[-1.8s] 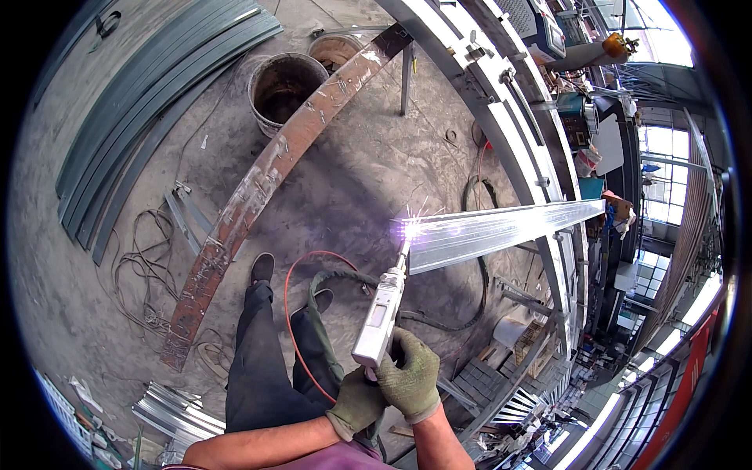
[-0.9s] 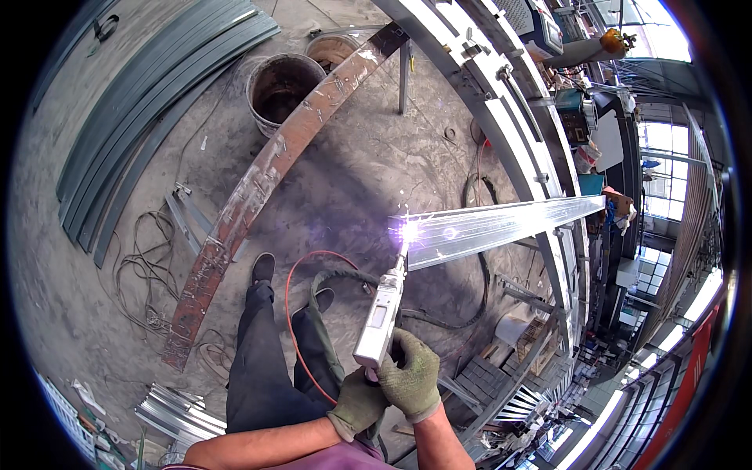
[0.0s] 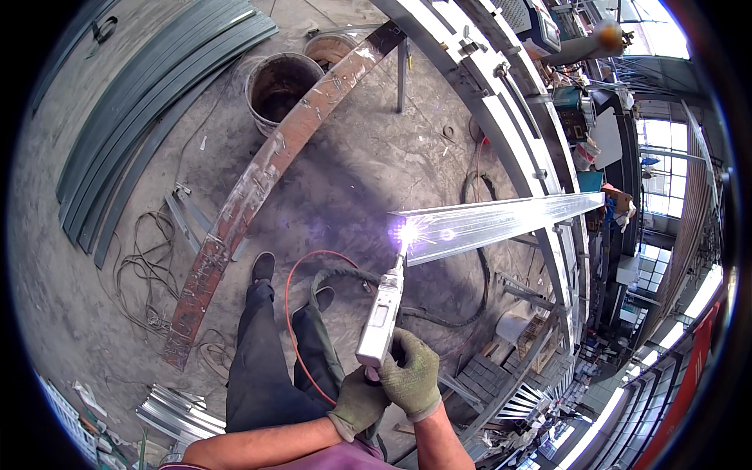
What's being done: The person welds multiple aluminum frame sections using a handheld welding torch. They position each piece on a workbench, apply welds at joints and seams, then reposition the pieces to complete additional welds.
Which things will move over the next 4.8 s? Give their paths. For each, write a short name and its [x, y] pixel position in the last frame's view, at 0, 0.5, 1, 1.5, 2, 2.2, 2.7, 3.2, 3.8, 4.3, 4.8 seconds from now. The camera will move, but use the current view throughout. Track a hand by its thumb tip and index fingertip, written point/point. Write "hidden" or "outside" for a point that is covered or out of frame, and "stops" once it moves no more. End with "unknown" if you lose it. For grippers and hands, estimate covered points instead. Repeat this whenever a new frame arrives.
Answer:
handheld welding torch with hose: [382, 315] [382, 318] [382, 319] [382, 322] [382, 323] [383, 325] [383, 327] [382, 329] stops
right hand: [378, 349]/[386, 331] [374, 353]/[385, 334] [375, 356]/[386, 337] [376, 357]/[385, 339] [374, 359]/[386, 342] [373, 360]/[385, 343] [374, 362]/[386, 345] [374, 364]/[385, 347] stops

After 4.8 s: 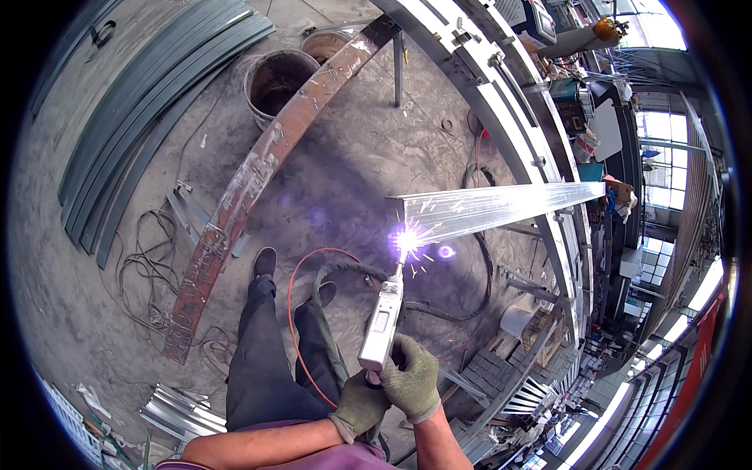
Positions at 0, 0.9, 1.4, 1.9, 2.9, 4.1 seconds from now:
handheld welding torch with hose: [383, 321] [383, 325] [383, 326] [393, 330] [377, 292] [368, 291]
left hand: [396, 386]/[390, 380] [396, 389]/[390, 380] [395, 391]/[389, 381] [399, 394]/[390, 390] [392, 368]/[388, 356] [381, 369]/[380, 361]

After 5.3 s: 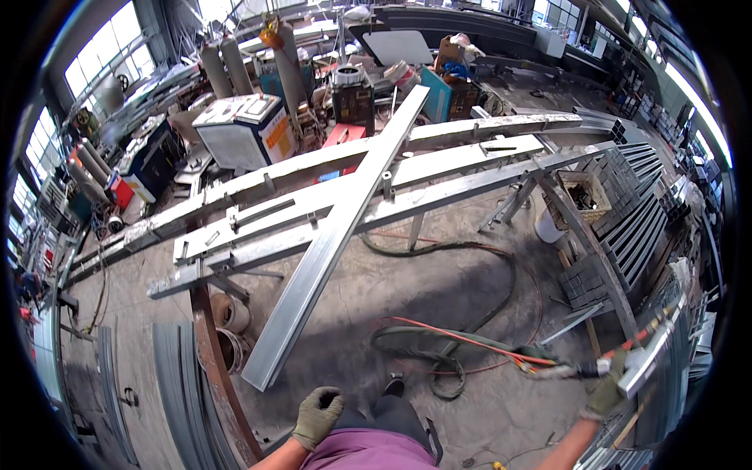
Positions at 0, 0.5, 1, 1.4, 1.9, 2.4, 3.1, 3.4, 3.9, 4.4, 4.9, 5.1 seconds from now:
handheld welding torch with hose: [644, 355] [628, 430] [562, 313] [480, 252] [482, 241] [467, 214] [481, 203] [464, 131] [456, 111] [496, 147] [520, 189] [529, 203]
long curved aluminum frame section: [338, 229] [338, 229] [338, 229] [367, 182] [374, 169] [379, 169] [369, 174] [380, 191] [416, 209] [436, 228] [436, 230] [423, 224]
left hand: [343, 399]/[339, 393] [390, 339]/[384, 330] [377, 255]/[369, 250] [356, 217]/[340, 208] [384, 192]/[359, 177] [380, 196]/[356, 173] [367, 203]/[344, 180] [380, 210]/[354, 189] [403, 229]/[382, 199] [424, 240]/[411, 214] [420, 229]/[421, 210] [411, 219]/[418, 200]
right hand: [616, 357]/[626, 349] [514, 358]/[522, 352] [460, 283]/[468, 275] [471, 263]/[477, 259] [476, 250]/[479, 248] [460, 221]/[468, 222] [476, 209]/[477, 206] [459, 138]/[461, 133] [455, 124]/[453, 117] [490, 161]/[491, 156] [512, 201]/[514, 197] [514, 212]/[516, 208]

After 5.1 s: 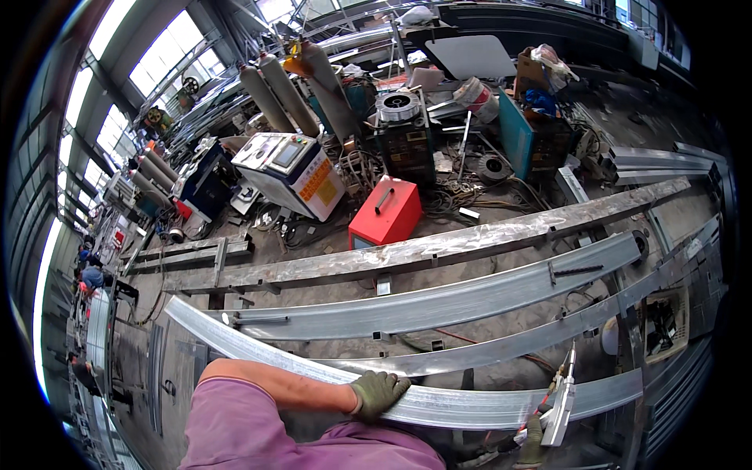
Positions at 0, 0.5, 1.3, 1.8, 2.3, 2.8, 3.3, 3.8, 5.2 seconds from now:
handheld welding torch with hose: [560, 407] [540, 400] [513, 375] [519, 430] [559, 468] outside [599, 449] [590, 447] [589, 419]
long curved aluminum frame section: [405, 402] [409, 355] [420, 333] [428, 318] [440, 308] [489, 328] [508, 341] [549, 344] [521, 341]
left hand: [381, 408]/[406, 378] [375, 351]/[406, 327] [376, 326]/[412, 304] [387, 309]/[408, 292] [401, 289]/[405, 283] [524, 342]/[534, 319] [565, 368]/[562, 354] [576, 399]/[599, 384] [559, 370]/[556, 357]
right hand: [531, 416]/[542, 406] [508, 404]/[519, 394] [490, 378]/[499, 374] [492, 430]/[506, 425] [535, 467]/[547, 464] outside [583, 447]/[587, 446] [576, 442]/[578, 441] [573, 416]/[576, 416]

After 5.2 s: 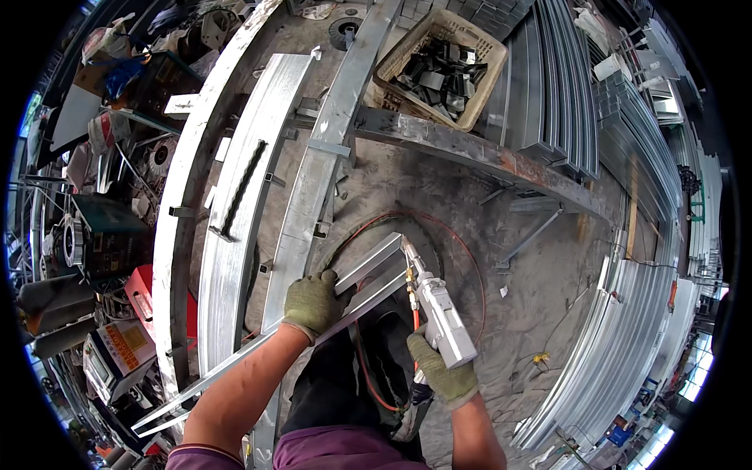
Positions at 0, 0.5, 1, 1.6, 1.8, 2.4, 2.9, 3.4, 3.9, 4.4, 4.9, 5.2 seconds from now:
handheld welding torch with hose: [442, 315] [441, 318] [438, 319] [435, 320] [433, 320] [433, 324] [432, 327] [431, 329] [430, 331] [430, 331] [539, 349] [635, 329]
right hand: [412, 341]/[416, 335] [410, 342]/[414, 338] [404, 344]/[414, 337] [401, 343]/[412, 335] [400, 344]/[412, 336] [400, 345]/[412, 336] [400, 347]/[410, 339] [399, 352]/[410, 341] [404, 350]/[409, 346] [403, 352]/[407, 350] [487, 360]/[496, 349] [616, 355]/[626, 344]

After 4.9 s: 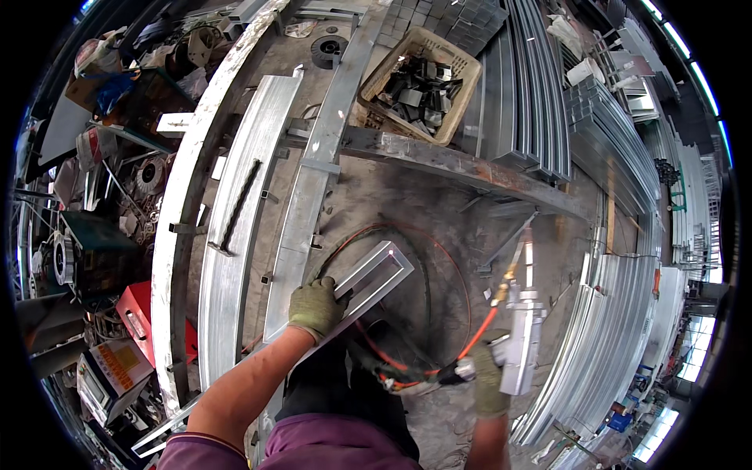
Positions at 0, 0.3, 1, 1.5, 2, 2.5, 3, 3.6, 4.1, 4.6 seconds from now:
handheld welding torch with hose: [523, 335] [612, 310] [534, 247] [512, 236] [493, 249] [478, 249] [479, 250] [491, 241] [491, 241] [494, 224]
long curved aluminum frame section: [270, 350] [271, 352] [270, 361] [261, 368] [259, 369] stops
left hand: [350, 296]/[329, 283] [351, 294]/[332, 289] [347, 297]/[320, 288] [346, 296]/[323, 288] [354, 286]/[328, 278] [310, 295]/[303, 302] [307, 291]/[301, 301] [304, 292]/[299, 301] [303, 293]/[297, 300] [298, 305]/[291, 311]
right hand: [477, 348]/[484, 338] [597, 335]/[605, 324] [529, 281]/[527, 268] [519, 267]/[518, 255] [492, 280]/[493, 273] [479, 281]/[479, 272] [479, 282]/[481, 274] [495, 274]/[496, 266] [496, 275]/[495, 265] [503, 253]/[503, 245]

